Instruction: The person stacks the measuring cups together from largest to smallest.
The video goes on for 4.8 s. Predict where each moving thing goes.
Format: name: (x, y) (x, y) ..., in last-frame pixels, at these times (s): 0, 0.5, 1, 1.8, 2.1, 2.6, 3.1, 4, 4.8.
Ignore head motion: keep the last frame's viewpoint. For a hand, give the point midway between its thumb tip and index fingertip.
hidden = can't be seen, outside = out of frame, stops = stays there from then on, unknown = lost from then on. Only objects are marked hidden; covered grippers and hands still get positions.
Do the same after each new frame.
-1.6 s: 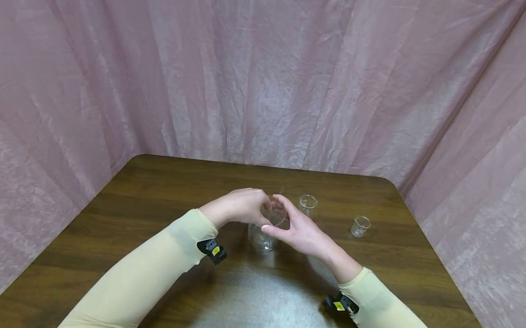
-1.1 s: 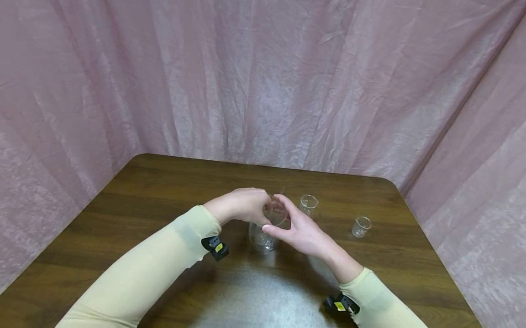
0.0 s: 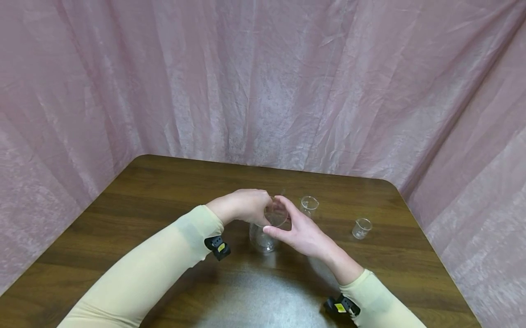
left hand: (267, 224) (269, 222) (266, 214) (263, 208) (261, 206) (260, 208) stops

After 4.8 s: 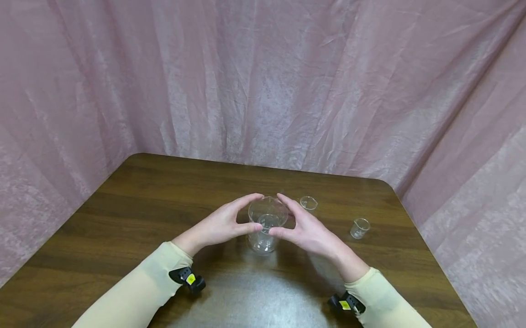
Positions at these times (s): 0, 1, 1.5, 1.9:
right hand: (271, 211) (301, 199) stops

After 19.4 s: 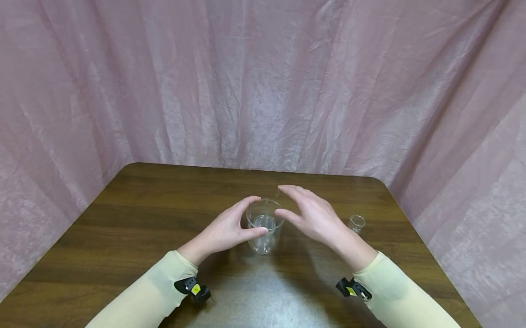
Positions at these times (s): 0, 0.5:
right hand: (275, 198) (287, 200)

